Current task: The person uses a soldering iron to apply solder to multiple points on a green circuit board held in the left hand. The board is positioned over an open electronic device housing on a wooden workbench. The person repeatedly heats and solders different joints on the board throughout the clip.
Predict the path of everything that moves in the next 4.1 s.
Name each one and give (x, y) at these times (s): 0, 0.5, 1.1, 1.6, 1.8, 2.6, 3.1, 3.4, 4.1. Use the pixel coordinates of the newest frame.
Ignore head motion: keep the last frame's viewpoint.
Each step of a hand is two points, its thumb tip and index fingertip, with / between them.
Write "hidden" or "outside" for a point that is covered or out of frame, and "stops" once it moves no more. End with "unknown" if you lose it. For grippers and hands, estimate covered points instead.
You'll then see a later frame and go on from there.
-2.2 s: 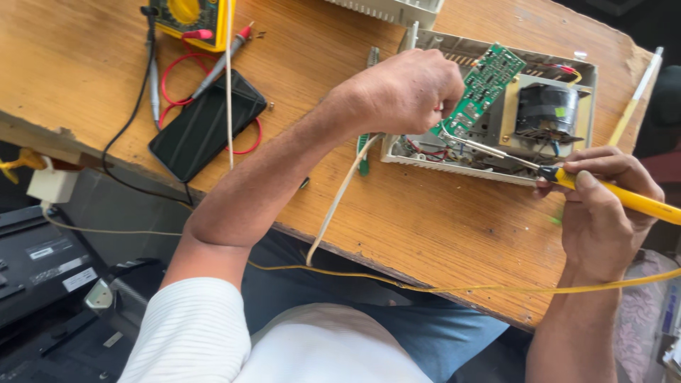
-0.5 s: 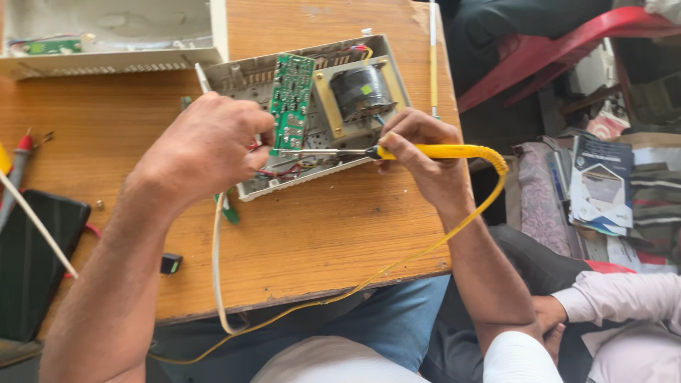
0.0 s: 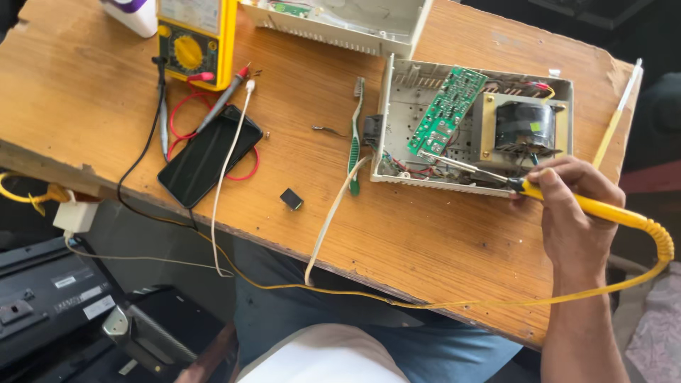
yellow soldering iron: (541, 193) (536, 200) (533, 203) (539, 204) (540, 205) (553, 208) stops
green circuit board: (448, 112) (448, 112) (448, 112) (453, 110) (453, 110) (459, 112) (463, 112) stops
right hand: (549, 173)/(538, 186) (541, 176)/(530, 189) (542, 177)/(530, 195) (555, 180)/(540, 198) (555, 182)/(541, 198) (570, 184)/(553, 200) (571, 183)/(552, 199) (571, 184)/(553, 199) (565, 191)/(551, 200)

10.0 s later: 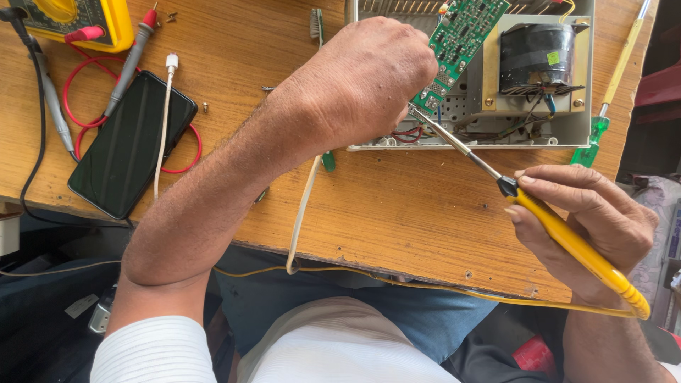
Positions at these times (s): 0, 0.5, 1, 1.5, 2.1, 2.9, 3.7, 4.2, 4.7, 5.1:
yellow soldering iron: (527, 201) (528, 201) (530, 201) (529, 201) (514, 217) (490, 226) (475, 233) (501, 232) (495, 227) (494, 226)
left hand: (394, 97)/(401, 93) (395, 95)/(403, 93) (398, 90)/(405, 83) (417, 62)/(446, 39) (418, 70)/(455, 8) (412, 67)/(439, 26) (411, 66)/(435, 27) (411, 65)/(439, 23) (409, 66)/(441, 15) (407, 66)/outside
right hand: (509, 203)/(531, 181) (511, 199)/(533, 184) (515, 199)/(535, 185) (512, 199)/(534, 185) (498, 208)/(522, 195) (479, 219)/(497, 206) (464, 222)/(485, 213) (483, 224)/(509, 210) (480, 219)/(503, 208) (478, 217)/(500, 206)

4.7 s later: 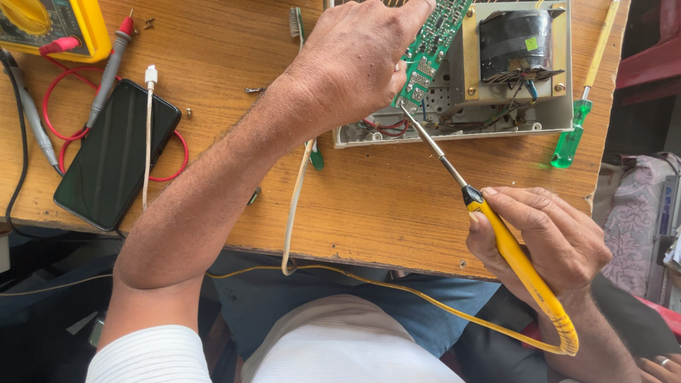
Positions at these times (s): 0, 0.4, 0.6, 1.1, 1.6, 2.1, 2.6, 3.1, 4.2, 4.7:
yellow soldering iron: (486, 215) (485, 214) (488, 214) (491, 212) (501, 208) (534, 173) (561, 131) (573, 106) (585, 85) (576, 63)
green circuit board: (432, 48) (431, 46) (432, 46) (432, 46) (434, 48) (440, 45) (445, 41) (450, 40) (456, 35) (447, 43)
short piece of solder wire: (405, 62) hidden hidden hidden (406, 62) (413, 62) (418, 61) (425, 59) hidden (423, 61)
left hand: (393, 60)/(420, 7) (391, 60)/outside (392, 59)/outside (395, 59)/(411, 17) (398, 59)/(413, 16) (399, 59)/(417, 16) (406, 63)/(421, 18) (405, 52)/(431, 6) (407, 46)/(436, 7) (411, 58)/(438, 4)
right hand: (471, 208)/(492, 196) (469, 206)/(490, 194) (471, 206)/(493, 194) (477, 203)/(497, 191) (487, 191)/(508, 185) (533, 163)/(529, 163) (559, 129)/(558, 115) (574, 103)/(566, 89) (588, 75)/(572, 64) (566, 80)/(534, 45)

